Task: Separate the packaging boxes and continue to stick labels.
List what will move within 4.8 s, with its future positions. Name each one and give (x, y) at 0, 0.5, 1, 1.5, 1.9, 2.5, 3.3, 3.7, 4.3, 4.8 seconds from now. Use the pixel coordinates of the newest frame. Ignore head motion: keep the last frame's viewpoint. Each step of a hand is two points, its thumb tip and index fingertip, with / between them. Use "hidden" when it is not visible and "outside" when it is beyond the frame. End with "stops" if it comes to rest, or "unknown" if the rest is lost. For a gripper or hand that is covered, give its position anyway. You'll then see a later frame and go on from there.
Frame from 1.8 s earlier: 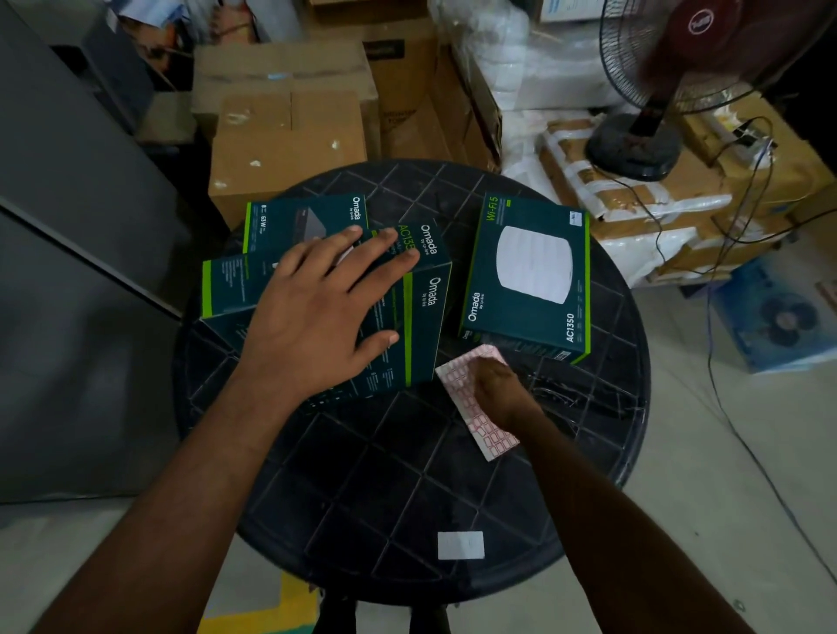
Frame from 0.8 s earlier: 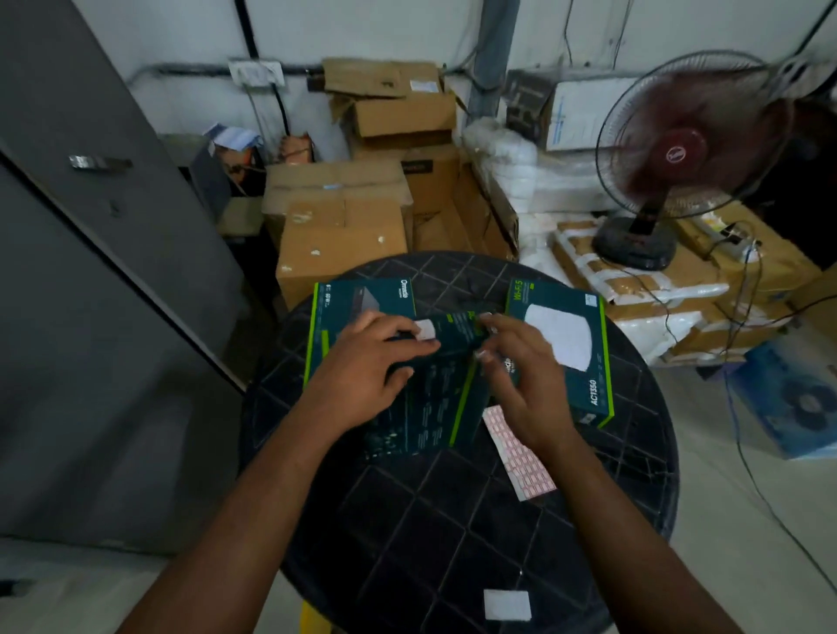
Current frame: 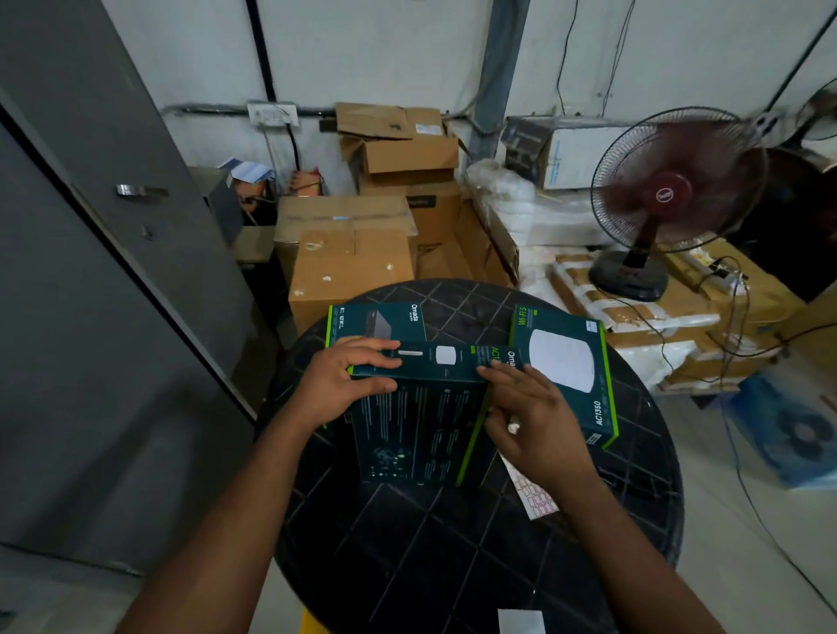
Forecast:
green Omada Wi-Fi access point box: (421, 412) (429, 409) (423, 407) (419, 405) (417, 402) (420, 402) (428, 403) (432, 404) (422, 396) (431, 396)
small red-bordered sticker: (513, 426) hidden hidden hidden (440, 365) stops
left hand: (400, 382)/(401, 360) (423, 373)/(426, 360) (424, 373)/(426, 364) (423, 372)/(428, 359) (426, 366)/(429, 359) (425, 370)/(429, 361) (437, 366)/(435, 351) (438, 363)/(438, 360) (363, 364)/(366, 350) (359, 360)/(366, 349)
right hand: (494, 412)/(497, 422) (486, 374)/(488, 369) (452, 363)/(454, 363) (446, 366)/(451, 367) (462, 380)/(448, 369) (438, 377)/(443, 353) (447, 365)/(447, 359) (446, 374)/(450, 363) (464, 367)/(470, 358) (509, 364)/(513, 352)

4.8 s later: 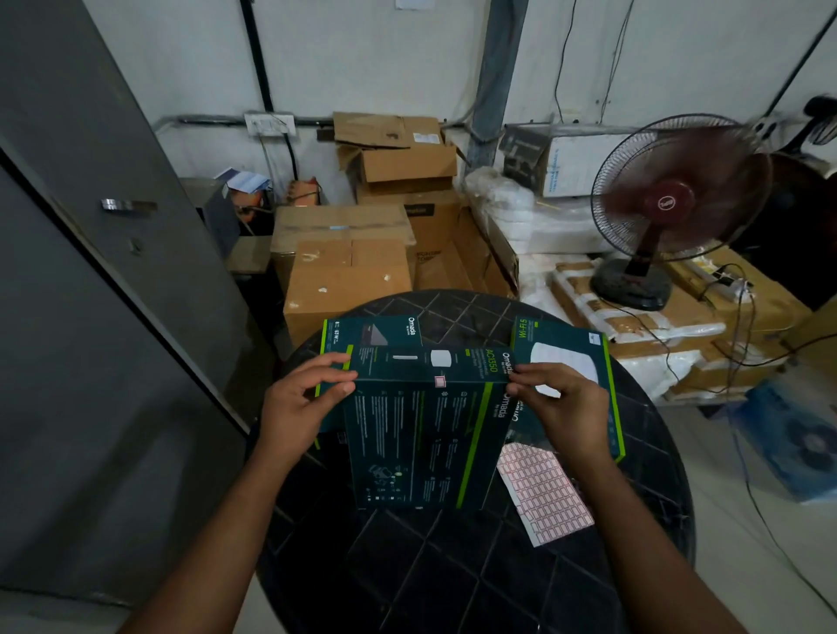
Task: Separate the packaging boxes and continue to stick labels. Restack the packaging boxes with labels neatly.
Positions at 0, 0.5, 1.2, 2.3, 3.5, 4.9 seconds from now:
green Omada Wi-Fi access point box: (425, 426) (426, 436) (444, 362) (582, 363) stops
green Omada network switch box: (370, 339) (370, 339) (370, 339) (370, 339) (370, 339) (418, 420)
left hand: (349, 384)/(356, 372) (344, 404)/(361, 412) (364, 365)/(363, 345) (560, 397)/(548, 354) (381, 435)/(362, 406) (367, 384)/(358, 352)
right hand: (509, 387)/(513, 374) (528, 401)/(491, 418) (517, 407)/(530, 343) (595, 397)/(604, 373) (462, 434)/(455, 398) (470, 400)/(481, 356)

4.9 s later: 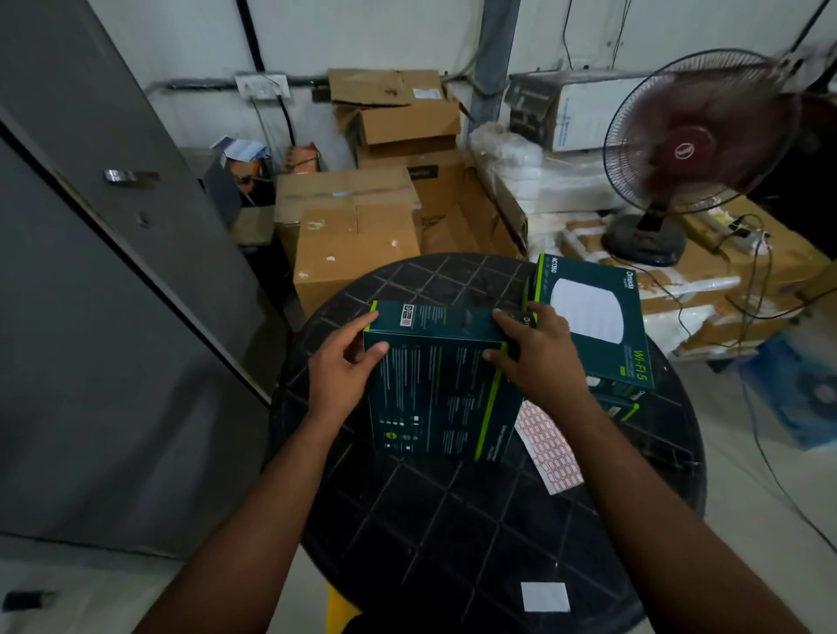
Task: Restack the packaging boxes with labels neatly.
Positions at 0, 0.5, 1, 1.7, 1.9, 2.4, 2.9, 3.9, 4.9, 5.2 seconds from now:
green Omada network switch box: (438, 379) (448, 385) (442, 389) (452, 385) (455, 384) (453, 375) (454, 371) (435, 385) stops
sheet of red-bordered labels: (549, 446) (549, 446) (549, 446) (549, 446) (557, 439) (544, 456) (543, 443) (511, 365) (487, 416) (485, 414)
left hand: (387, 345)/(376, 314) (371, 348)/(375, 330) (368, 353)/(373, 344) (474, 385)/(473, 333) (476, 386)/(472, 332) (474, 377)/(467, 324) (472, 377)/(470, 325) (477, 330)/(485, 342) (486, 358)/(497, 354) (484, 359)/(499, 354)
right hand: (488, 358)/(498, 314) (392, 346)/(388, 343) (473, 364)/(474, 351) (539, 376)/(534, 353) (535, 443)/(551, 410) (553, 482)/(592, 467) (573, 454)/(577, 458) (528, 400)/(528, 380) (500, 355)/(499, 343) (511, 344)/(504, 343)

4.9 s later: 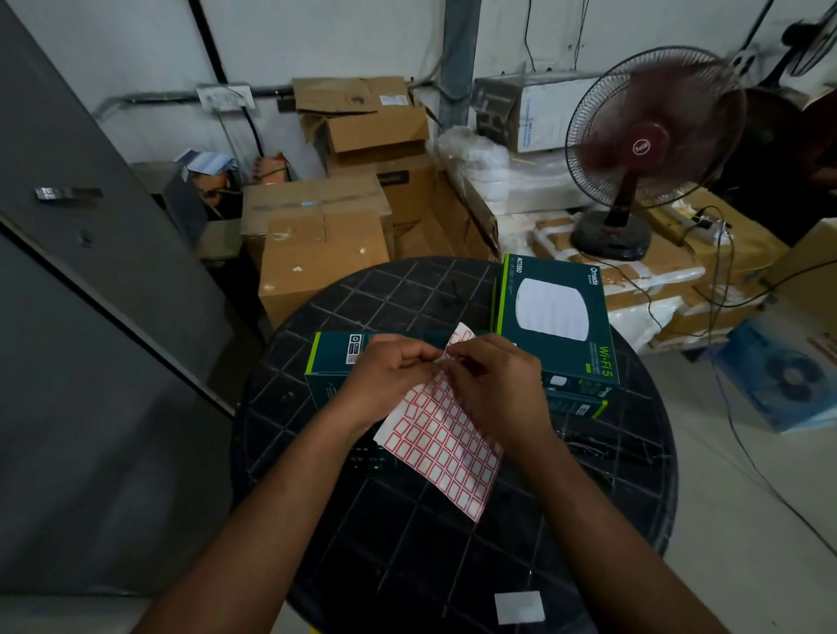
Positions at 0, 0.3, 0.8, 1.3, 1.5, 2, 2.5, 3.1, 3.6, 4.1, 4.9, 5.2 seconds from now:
green Omada network switch box: (379, 399) (379, 399) (379, 399) (411, 385) (413, 381) (413, 377) (412, 375) (414, 378) (401, 390) (392, 395) stops
sheet of red-bordered labels: (445, 425) (443, 423) (448, 400) (538, 459) (534, 467) (522, 455) (513, 450) (524, 444) (495, 447) stops
left hand: (436, 365)/(448, 360) (435, 366)/(449, 360) (431, 345)/(446, 342) (460, 400)/(456, 337) (458, 395)/(457, 330) (449, 396)/(454, 332) (447, 395)/(453, 332) (426, 410)/(449, 341) (391, 394)/(405, 342) (382, 384)/(381, 374) (393, 376)/(390, 368) (397, 377)/(392, 365)
right hand: (450, 361)/(448, 348) (461, 349)/(454, 348) (488, 362)/(488, 364) (519, 412)/(521, 420) (517, 447)/(515, 436) (515, 451)/(514, 442) (508, 437)/(506, 430) (501, 416)/(498, 417) (448, 387)/(447, 384) (402, 413)/(393, 383) (424, 362)/(426, 360) (415, 364)/(418, 362)

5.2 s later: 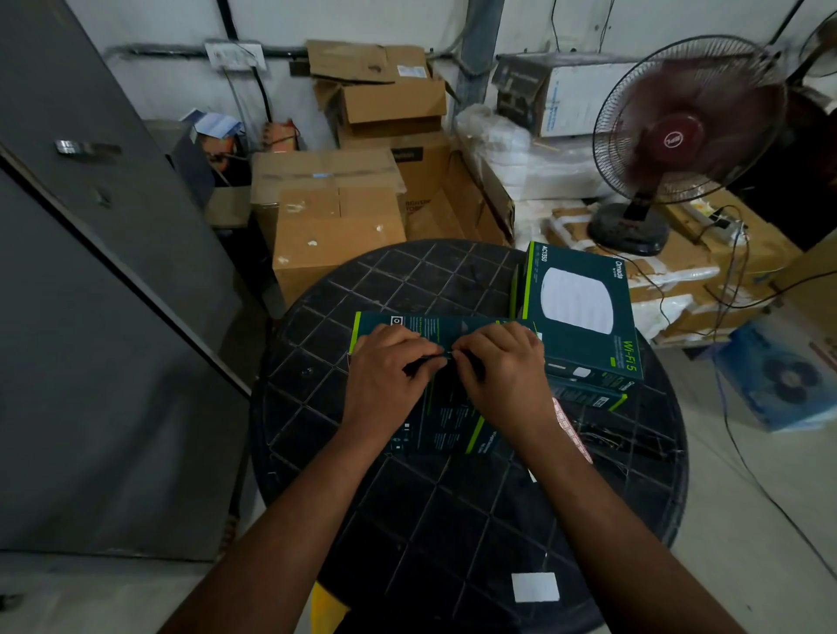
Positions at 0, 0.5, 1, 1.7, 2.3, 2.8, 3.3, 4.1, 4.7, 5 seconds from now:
left hand: (443, 361)/(437, 349) (441, 360)/(436, 348) (442, 350)/(436, 340) (435, 351)/(436, 338) (439, 348)/(436, 341) (438, 347)/(434, 343) (442, 349)/(434, 348) (441, 358)/(436, 342) (441, 358)/(440, 341) (412, 359)/(411, 340)
right hand: (461, 350)/(462, 348) (459, 357)/(463, 361) (480, 382)/(460, 346) (454, 386)/(454, 346) (461, 335)/(465, 329) (456, 345)/(458, 340) (456, 345)/(460, 349) (453, 348)/(458, 346) (454, 351)/(457, 343) (473, 357)/(481, 348)

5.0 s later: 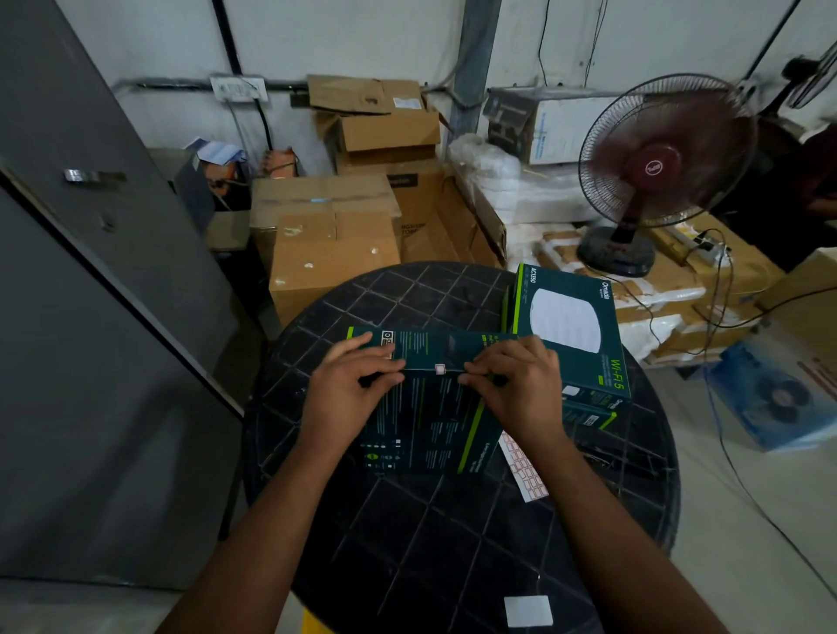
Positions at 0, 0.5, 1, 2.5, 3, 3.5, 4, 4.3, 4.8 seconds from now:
green Omada network switch box: (429, 399) (431, 399) (432, 397) (456, 391) (453, 417) (452, 416) (450, 402) (456, 395) (449, 387)
left hand: (401, 377)/(400, 359) (359, 371)/(366, 352) (494, 410)/(508, 320) (414, 385)/(396, 296) (386, 403)/(388, 373) (387, 391)/(390, 370) (484, 429)/(474, 355) (470, 422)/(471, 356) (459, 409)/(458, 345)
right hand: (460, 375)/(468, 366) (513, 378)/(519, 363) (527, 380)/(528, 366) (489, 384)/(482, 319) (399, 404)/(386, 386) (525, 399)/(525, 387) (536, 388)/(529, 359) (545, 444)/(570, 396) (536, 471)/(573, 455)

